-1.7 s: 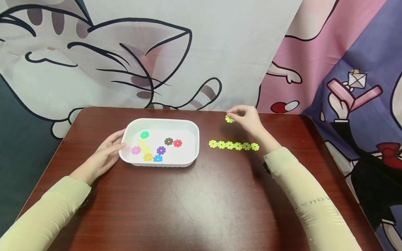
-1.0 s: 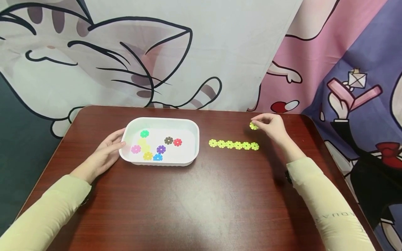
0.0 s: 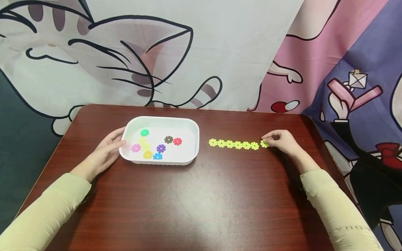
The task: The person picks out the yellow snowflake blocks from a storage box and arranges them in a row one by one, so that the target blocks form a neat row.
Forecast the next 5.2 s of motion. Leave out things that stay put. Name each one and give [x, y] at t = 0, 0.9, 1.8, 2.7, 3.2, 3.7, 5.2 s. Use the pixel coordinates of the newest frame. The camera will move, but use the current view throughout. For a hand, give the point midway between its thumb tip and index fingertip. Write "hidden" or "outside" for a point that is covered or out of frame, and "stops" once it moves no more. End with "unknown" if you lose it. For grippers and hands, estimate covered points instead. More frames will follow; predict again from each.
right hand: [263, 141] [263, 144] [263, 144] [258, 136] [238, 127] [214, 121] [152, 132]

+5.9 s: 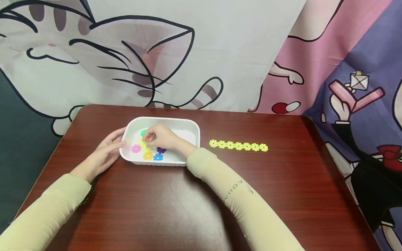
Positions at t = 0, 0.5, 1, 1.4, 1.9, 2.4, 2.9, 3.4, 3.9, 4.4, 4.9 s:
yellow snowflake block: [146, 148] [146, 148] [145, 148] [146, 149] [147, 150] [154, 146] [169, 139] [187, 129] [206, 127] [226, 130] [246, 133]
right hand: [143, 144] [144, 146] [144, 147] [145, 147] [145, 147] [151, 142] [168, 135] [186, 126] [206, 123] [228, 127] [247, 131]

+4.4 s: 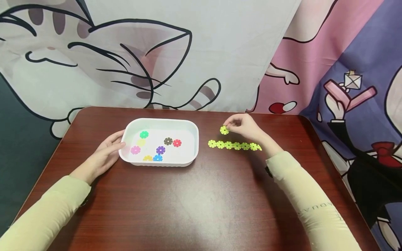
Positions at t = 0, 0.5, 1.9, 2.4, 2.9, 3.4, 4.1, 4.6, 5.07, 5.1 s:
yellow snowflake block: [224, 130] [243, 133] [271, 148] stops
right hand: [226, 127] [245, 131] [274, 145] [272, 146] [272, 146] [272, 145] [264, 138] [247, 131] [226, 126] [225, 126]

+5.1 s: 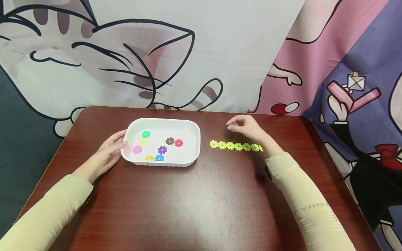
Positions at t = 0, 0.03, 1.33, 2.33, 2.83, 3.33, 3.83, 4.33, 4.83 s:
right hand: [228, 127] [226, 126] [174, 123] [142, 133] [139, 139] [139, 142] [142, 145] [144, 146] [146, 143]

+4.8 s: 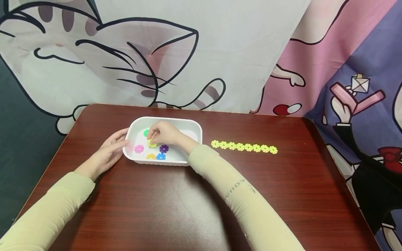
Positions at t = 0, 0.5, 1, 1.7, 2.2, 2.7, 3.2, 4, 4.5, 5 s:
yellow snowflake block: [152, 144] [160, 132] [178, 125] [211, 124] [234, 127] [255, 132] [275, 138] [284, 150] stops
right hand: [148, 142] [157, 129] [177, 121] [211, 119] [235, 123] [257, 128] [279, 135] [286, 147] stops

